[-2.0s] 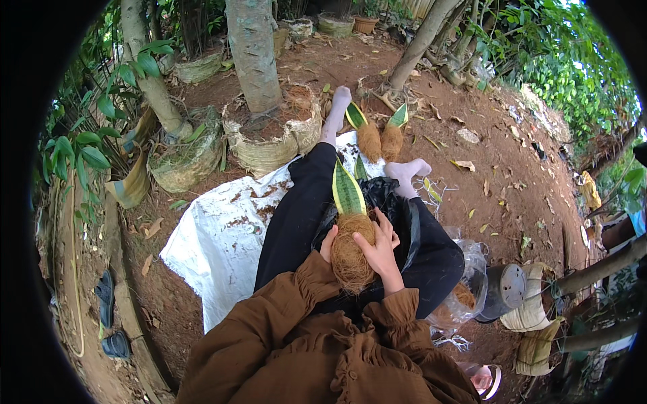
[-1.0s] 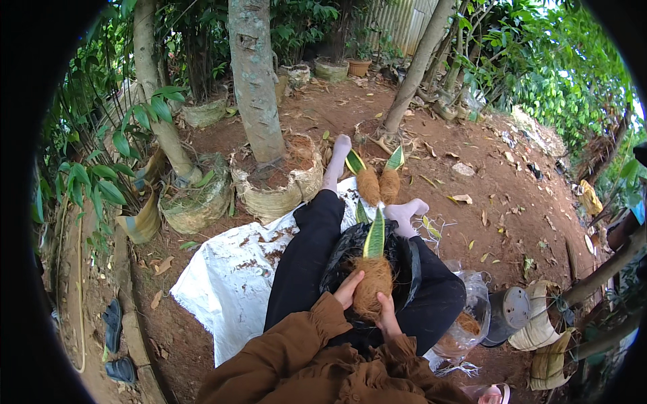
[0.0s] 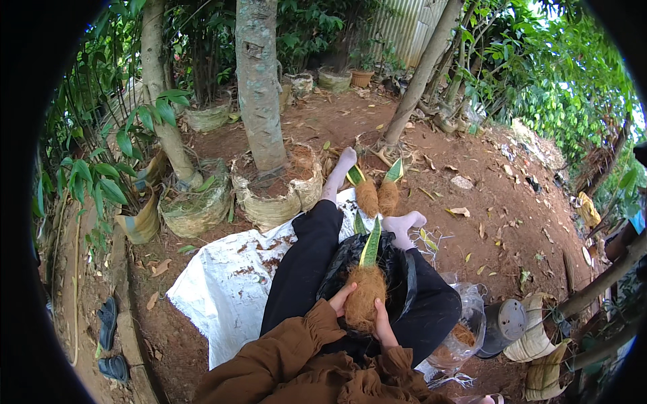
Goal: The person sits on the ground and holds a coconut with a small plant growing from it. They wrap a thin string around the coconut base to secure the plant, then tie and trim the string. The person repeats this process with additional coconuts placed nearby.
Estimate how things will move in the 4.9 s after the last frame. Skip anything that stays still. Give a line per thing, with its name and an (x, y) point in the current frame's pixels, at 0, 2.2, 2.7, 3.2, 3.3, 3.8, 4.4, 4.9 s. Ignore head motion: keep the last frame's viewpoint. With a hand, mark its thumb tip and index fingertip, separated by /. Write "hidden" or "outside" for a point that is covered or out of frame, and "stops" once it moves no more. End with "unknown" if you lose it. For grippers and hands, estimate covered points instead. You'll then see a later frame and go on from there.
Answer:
coconut-fibre ball with snake plant leaf: (365, 293) (366, 263) (367, 265) (384, 270) (384, 271) (379, 278) (384, 293) (366, 269)
left hand: (354, 281)/(368, 285) (336, 248)/(362, 244) (348, 261)/(371, 253) (352, 264)/(377, 253) (354, 265)/(378, 254) (356, 280)/(381, 268) (362, 286)/(385, 282) (337, 264)/(367, 258)
right hand: (373, 300)/(370, 292) (377, 319)/(385, 306) (371, 298)/(395, 271) (386, 287)/(413, 265) (390, 286)/(414, 266) (413, 273)/(404, 264) (418, 277)/(394, 275) (394, 301)/(398, 291)

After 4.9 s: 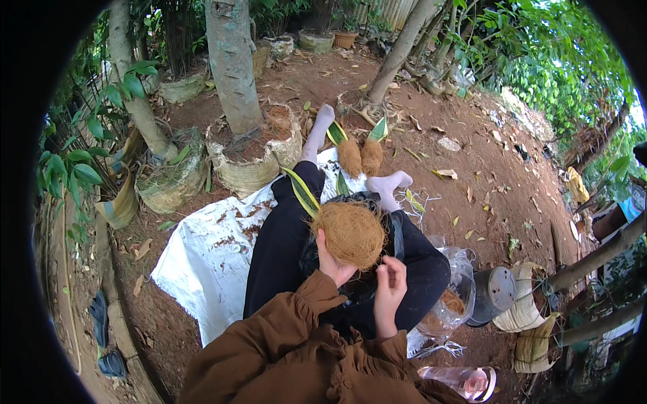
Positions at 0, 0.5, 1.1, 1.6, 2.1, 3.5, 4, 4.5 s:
coconut-fibre ball with snake plant leaf: (350, 232) (355, 232) (367, 240) (364, 244) (347, 235) (342, 244) (358, 249) (354, 259)
left hand: (319, 228)/(350, 221) (326, 229)/(360, 223) (342, 228)/(372, 230) (340, 228)/(369, 232) (319, 231)/(350, 225) (311, 228)/(345, 220) (340, 233)/(358, 230) (333, 233)/(362, 233)
right hand: (380, 267)/(384, 256) (364, 272)/(363, 268) (362, 271)/(413, 250) (358, 274)/(397, 245) (353, 273)/(377, 246) (342, 259)/(381, 232) (340, 263)/(375, 227) (345, 265)/(378, 230)

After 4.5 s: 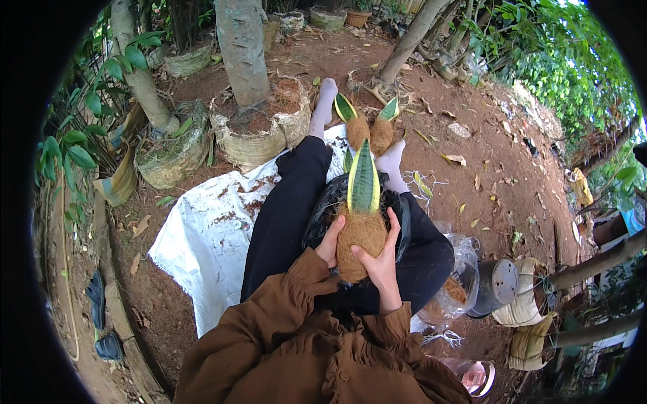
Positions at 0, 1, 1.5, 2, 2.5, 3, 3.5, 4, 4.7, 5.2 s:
coconut-fibre ball with snake plant leaf: (361, 240) (356, 242) (364, 240) (362, 244) (358, 236) (351, 241) (353, 250) (355, 249) (339, 246) (352, 229)
left hand: (341, 212)/(370, 214) (344, 217)/(369, 220) (343, 217)/(364, 215) (340, 213)/(366, 210) (336, 215)/(361, 212) (337, 218)/(359, 213) (332, 223)/(357, 220) (333, 220)/(359, 215) (321, 218)/(347, 218) (317, 213)/(351, 203)
right hand: (351, 247)/(388, 212) (349, 239)/(353, 227) (347, 260)/(384, 226) (352, 257)/(381, 228) (350, 248)/(387, 216) (339, 243)/(359, 218) (338, 240)/(360, 218) (369, 206)/(361, 211) (392, 223)/(384, 211) (344, 254)/(388, 225)

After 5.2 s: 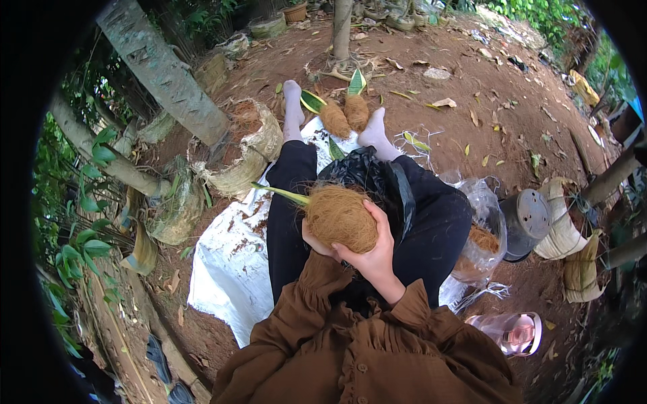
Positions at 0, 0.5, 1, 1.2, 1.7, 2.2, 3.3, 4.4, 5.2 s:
coconut-fibre ball with snake plant leaf: (340, 217) (381, 209) (385, 202) (393, 195) (378, 205) (370, 214) (352, 211) (352, 206) (347, 204)
left hand: (305, 214)/(333, 192) (343, 188)/(361, 180) (363, 202)/(346, 172) (388, 204)/(369, 170) (374, 189)/(364, 174) (339, 194)/(367, 181) (314, 193)/(348, 182) (313, 199)/(342, 184) (313, 202)/(341, 183)
right hand: (337, 245)/(369, 201) (393, 224)/(392, 203) (403, 213)/(396, 199) (403, 216)/(395, 201) (383, 220)/(395, 198) (381, 222)/(383, 198) (361, 220)/(367, 207) (379, 205)/(387, 194) (348, 221)/(378, 178)

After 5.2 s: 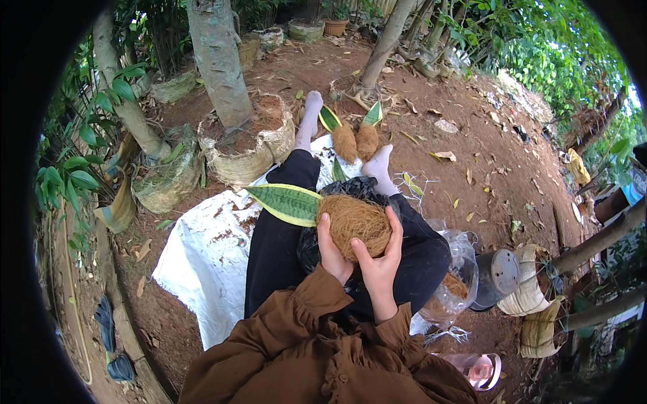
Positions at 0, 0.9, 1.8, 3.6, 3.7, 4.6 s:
coconut-fibre ball with snake plant leaf: (354, 225) (367, 233) (357, 236) (339, 227) (339, 226) (358, 230)
left hand: (322, 214)/(351, 204) (330, 220)/(357, 209) (325, 223)/(357, 216) (309, 225)/(341, 210) (309, 225)/(340, 210) (319, 216)/(352, 208)
right hand: (353, 240)/(390, 209) (388, 237)/(377, 223) (394, 231)/(386, 218) (369, 256)/(382, 235) (364, 256)/(380, 233) (354, 248)/(373, 219)

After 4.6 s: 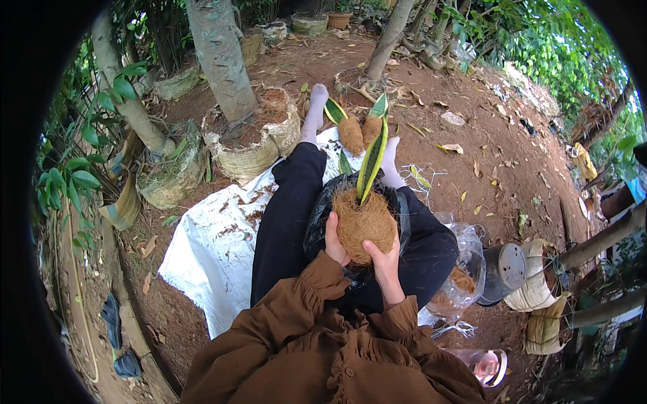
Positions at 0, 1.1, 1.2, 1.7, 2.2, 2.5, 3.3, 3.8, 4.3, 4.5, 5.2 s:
coconut-fibre ball with snake plant leaf: (365, 223) (363, 234) (368, 236) (372, 219) (368, 226) (356, 242) (348, 247) (351, 246) stops
thin brown string: hidden hidden hidden hidden hidden hidden hidden hidden (251, 115) (301, 174) (323, 197)
left hand: (326, 209)/(359, 201) (340, 210)/(355, 211) (341, 211)/(346, 209) (370, 201)/(369, 197) (346, 195)/(343, 199) (351, 236)/(347, 225) (295, 202)/(292, 192) (262, 127)/(260, 121) (259, 132)/(260, 122) (309, 197)/(311, 189) (350, 248)/(351, 240)
right hand: (360, 242)/(380, 212) (375, 234)/(358, 226) (378, 236)/(359, 228) (379, 217)/(378, 207) (378, 219)/(373, 214) (352, 235)/(366, 232) (360, 238)/(371, 224) (367, 240)/(372, 230) (362, 240)/(364, 231) (348, 228)/(338, 219) (377, 230)/(368, 225)

